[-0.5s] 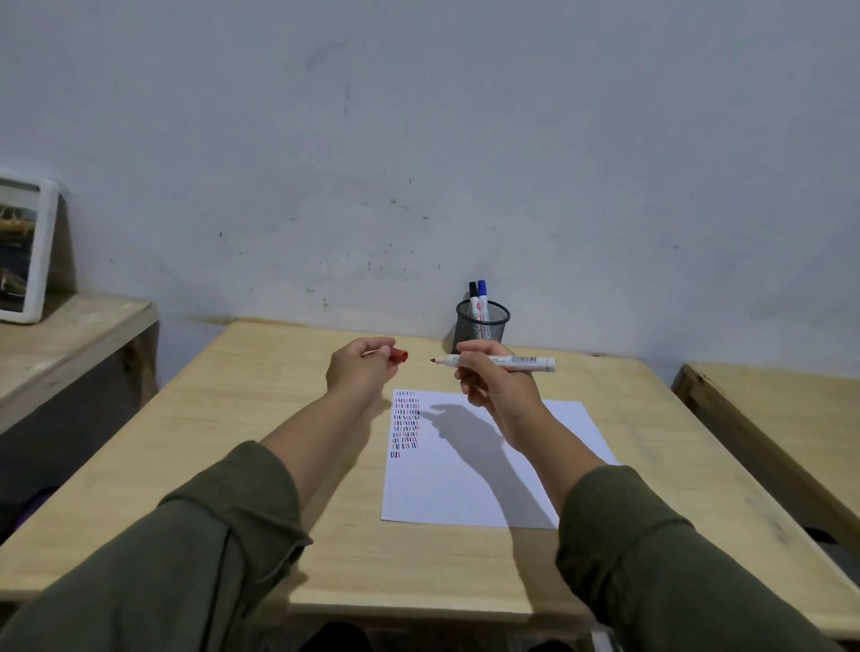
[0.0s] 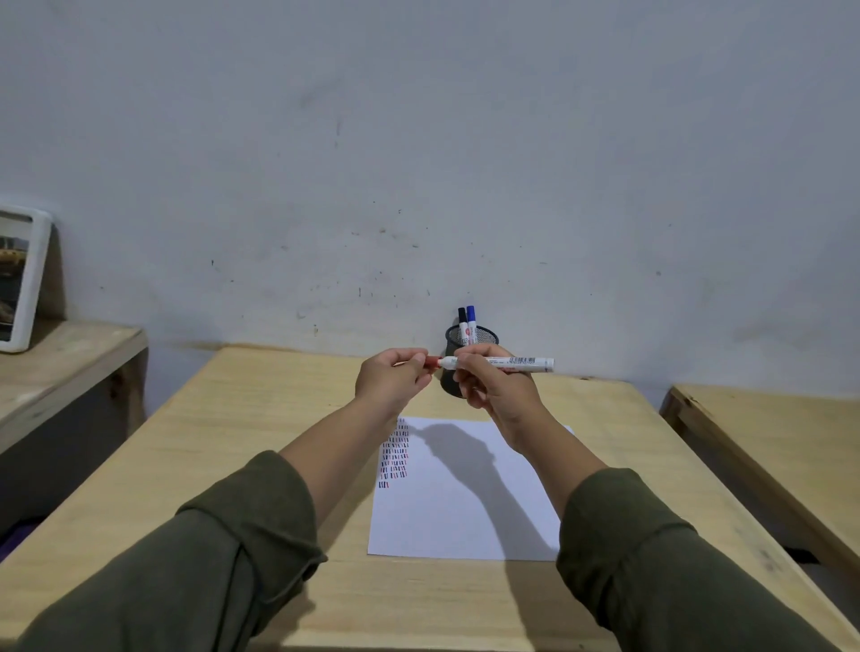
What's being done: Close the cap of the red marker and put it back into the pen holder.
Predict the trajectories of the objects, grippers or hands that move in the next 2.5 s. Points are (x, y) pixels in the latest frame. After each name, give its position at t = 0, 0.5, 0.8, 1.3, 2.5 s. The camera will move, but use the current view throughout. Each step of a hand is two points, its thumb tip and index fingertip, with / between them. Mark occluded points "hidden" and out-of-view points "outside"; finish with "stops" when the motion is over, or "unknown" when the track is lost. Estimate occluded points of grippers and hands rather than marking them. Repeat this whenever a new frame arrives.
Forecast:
red marker with white barrel: (497, 363) (505, 356) (502, 372) (458, 350) (461, 336)
red marker cap: (430, 362) (442, 353) (444, 362) (412, 328) (460, 308)
left hand: (419, 358)/(427, 355) (437, 345)/(436, 346) (437, 354)/(438, 353) (406, 323)/(408, 317) (459, 338)/(449, 324)
right hand: (458, 361)/(458, 360) (465, 345)/(468, 352) (465, 356)/(464, 363) (479, 334)/(457, 342) (463, 332)/(453, 300)

